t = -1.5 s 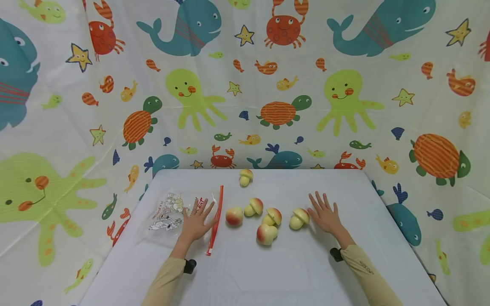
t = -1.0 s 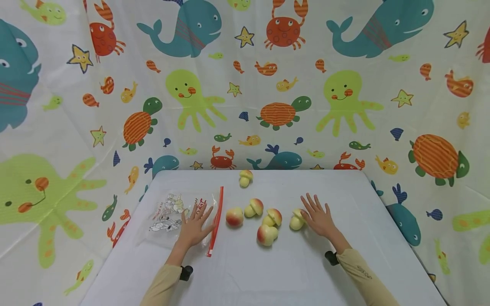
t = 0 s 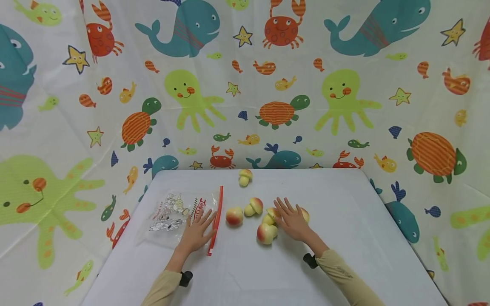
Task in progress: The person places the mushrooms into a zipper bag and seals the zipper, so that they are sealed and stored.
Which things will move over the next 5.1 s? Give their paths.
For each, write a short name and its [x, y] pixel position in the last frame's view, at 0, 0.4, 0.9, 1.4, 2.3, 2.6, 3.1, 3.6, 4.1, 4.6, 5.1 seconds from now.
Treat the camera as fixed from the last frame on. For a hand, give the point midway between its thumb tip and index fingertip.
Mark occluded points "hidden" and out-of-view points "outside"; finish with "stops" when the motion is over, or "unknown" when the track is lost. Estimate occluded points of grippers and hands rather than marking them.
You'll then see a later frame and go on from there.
left hand: [211, 223] [212, 226] [209, 227] [207, 230] [205, 233] [205, 235] [205, 235] [205, 236] [204, 237] [202, 236] [200, 232]

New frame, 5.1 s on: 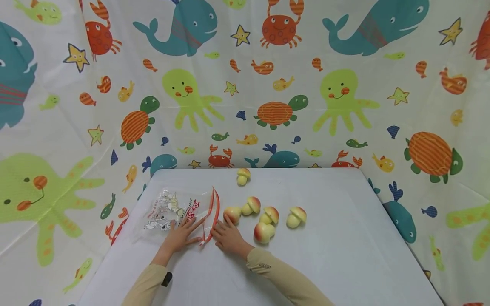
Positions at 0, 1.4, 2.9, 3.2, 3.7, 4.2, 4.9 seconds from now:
left hand: [197, 231] [201, 237] [199, 241] [200, 242] [200, 239] stops
right hand: [208, 239] [209, 240] [216, 239] [217, 239] [216, 239] [219, 233] [242, 221]

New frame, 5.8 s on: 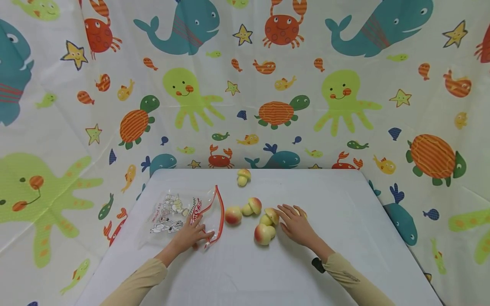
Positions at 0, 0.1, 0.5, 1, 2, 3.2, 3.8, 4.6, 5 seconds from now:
yellow toy mushroom with reddish cap: [299, 215] [299, 215] [299, 215] [299, 215] [296, 220] [296, 219] [294, 218] [286, 220] [274, 220]
left hand: [200, 239] [200, 239] [201, 240] [201, 240] [200, 240] [204, 245] [206, 247] stops
right hand: [274, 218] [277, 218] [285, 219] [288, 219] [289, 223] [291, 222] [285, 223] [277, 225] [270, 227]

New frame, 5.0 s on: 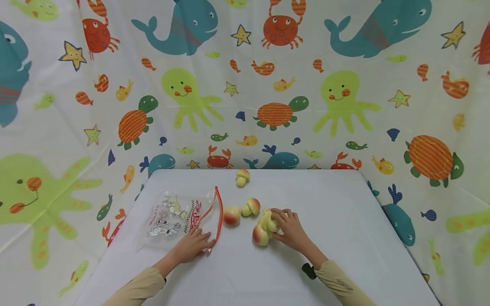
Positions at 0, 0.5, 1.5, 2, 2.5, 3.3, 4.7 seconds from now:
yellow toy mushroom with reddish cap: [273, 221] [262, 221] [236, 220] [227, 219] [221, 220] [215, 217] [214, 220]
right hand: [268, 228] [257, 226] [232, 224] [226, 222] [220, 222] [214, 220] [214, 222]

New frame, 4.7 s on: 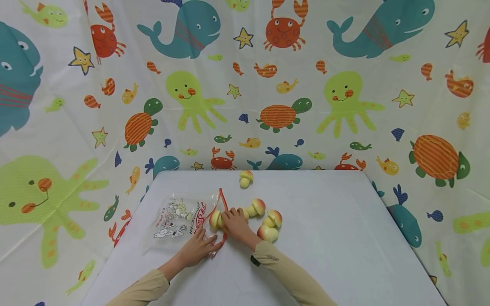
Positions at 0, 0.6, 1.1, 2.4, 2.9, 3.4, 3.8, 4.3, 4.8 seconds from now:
yellow toy mushroom with reddish cap: [218, 220] [219, 220] [219, 220] [213, 217] [212, 215] [211, 215] stops

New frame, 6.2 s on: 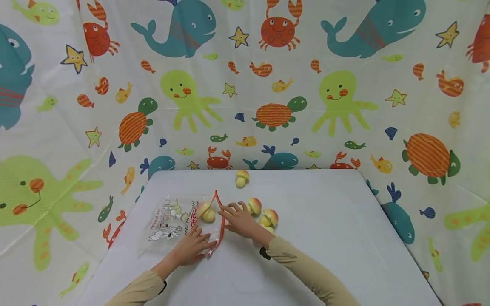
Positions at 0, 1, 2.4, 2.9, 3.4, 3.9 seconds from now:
right hand: [217, 221] [241, 218] [256, 236] stops

